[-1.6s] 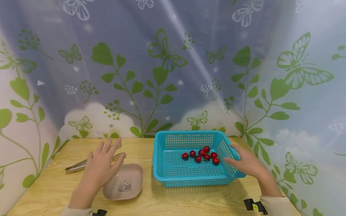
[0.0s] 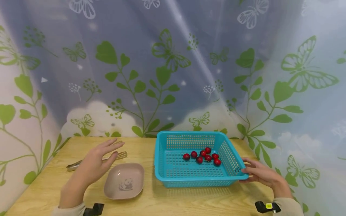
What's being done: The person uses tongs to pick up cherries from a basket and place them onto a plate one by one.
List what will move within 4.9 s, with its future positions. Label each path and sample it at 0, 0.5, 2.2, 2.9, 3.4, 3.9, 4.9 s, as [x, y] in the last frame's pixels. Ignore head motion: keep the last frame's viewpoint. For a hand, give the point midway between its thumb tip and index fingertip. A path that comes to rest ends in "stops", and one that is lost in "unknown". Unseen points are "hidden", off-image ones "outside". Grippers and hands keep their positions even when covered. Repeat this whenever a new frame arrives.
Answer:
metal tongs: [96, 158] [96, 158] [96, 158] [103, 154] [105, 154] [106, 154] [111, 143]
left hand: [125, 146] [122, 146] [105, 150] [106, 151] [108, 154] [108, 154] [114, 142]

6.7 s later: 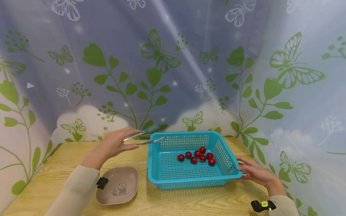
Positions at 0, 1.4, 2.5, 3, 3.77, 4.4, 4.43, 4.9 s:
metal tongs: [137, 139] [171, 140] [187, 150] [196, 154] [198, 154] [198, 154] [198, 153] [194, 150]
red cherry: [212, 162] [212, 162] [212, 162] [212, 162] [212, 161] [213, 158] [213, 158] [210, 154]
left hand: [142, 138] [175, 140] [188, 149] [197, 152] [200, 153] [200, 153] [200, 152] [194, 149]

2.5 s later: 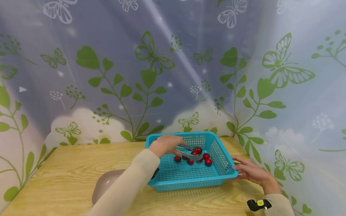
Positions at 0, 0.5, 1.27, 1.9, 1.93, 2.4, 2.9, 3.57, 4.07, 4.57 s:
metal tongs: [183, 151] [192, 154] [194, 155] [194, 154] [194, 154] [190, 151] [180, 148] [166, 146] [150, 149] [135, 153]
red cherry: [208, 162] [208, 162] [208, 161] [209, 158] [209, 158] [206, 154] [199, 149] [186, 144] [173, 145] [158, 146]
left hand: [185, 149] [193, 153] [196, 153] [196, 153] [196, 153] [190, 150] [181, 148] [165, 146] [150, 149] [136, 153]

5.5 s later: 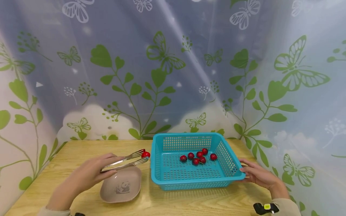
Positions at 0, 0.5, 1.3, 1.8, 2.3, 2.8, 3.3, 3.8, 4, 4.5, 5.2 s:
metal tongs: [122, 163] [114, 168] [110, 176] [111, 178] [111, 176] [115, 171] [124, 162] [133, 155] [139, 153] [149, 149] [165, 147]
red cherry: [145, 155] [137, 160] [133, 168] [133, 171] [133, 174] stops
left hand: [125, 162] [117, 168] [114, 174] [114, 176] [114, 174] [118, 169] [127, 162] [137, 154] [141, 152] [151, 148] [166, 148]

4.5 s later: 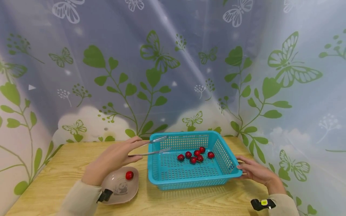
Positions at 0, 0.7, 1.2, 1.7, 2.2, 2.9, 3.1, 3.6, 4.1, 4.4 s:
metal tongs: [145, 149] [161, 147] [171, 148] [181, 150] [184, 153] [184, 154] [184, 155] [185, 154] [184, 153] [182, 151]
red cherry: [193, 160] [193, 160] [193, 160] [193, 160] [193, 160] [194, 160] [194, 160] [198, 158] [197, 155] [197, 153]
left hand: [148, 148] [163, 148] [173, 146] [182, 148] [185, 151] [185, 153] [185, 153] [186, 153] [184, 151] [183, 150]

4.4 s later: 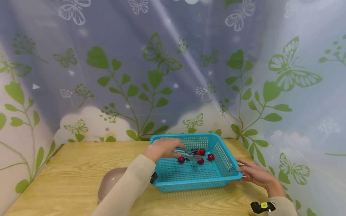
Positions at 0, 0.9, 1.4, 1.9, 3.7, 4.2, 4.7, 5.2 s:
metal tongs: [183, 152] [157, 140] [145, 144] [131, 150] [106, 167] [103, 170] [103, 173] [101, 180]
red cherry: [197, 155] [176, 139] [164, 141] [151, 144] [128, 158] [125, 161] [124, 164] [122, 171]
left hand: [183, 151] [159, 142] [146, 144] [133, 149] [111, 165] [107, 169] [107, 172] [105, 178]

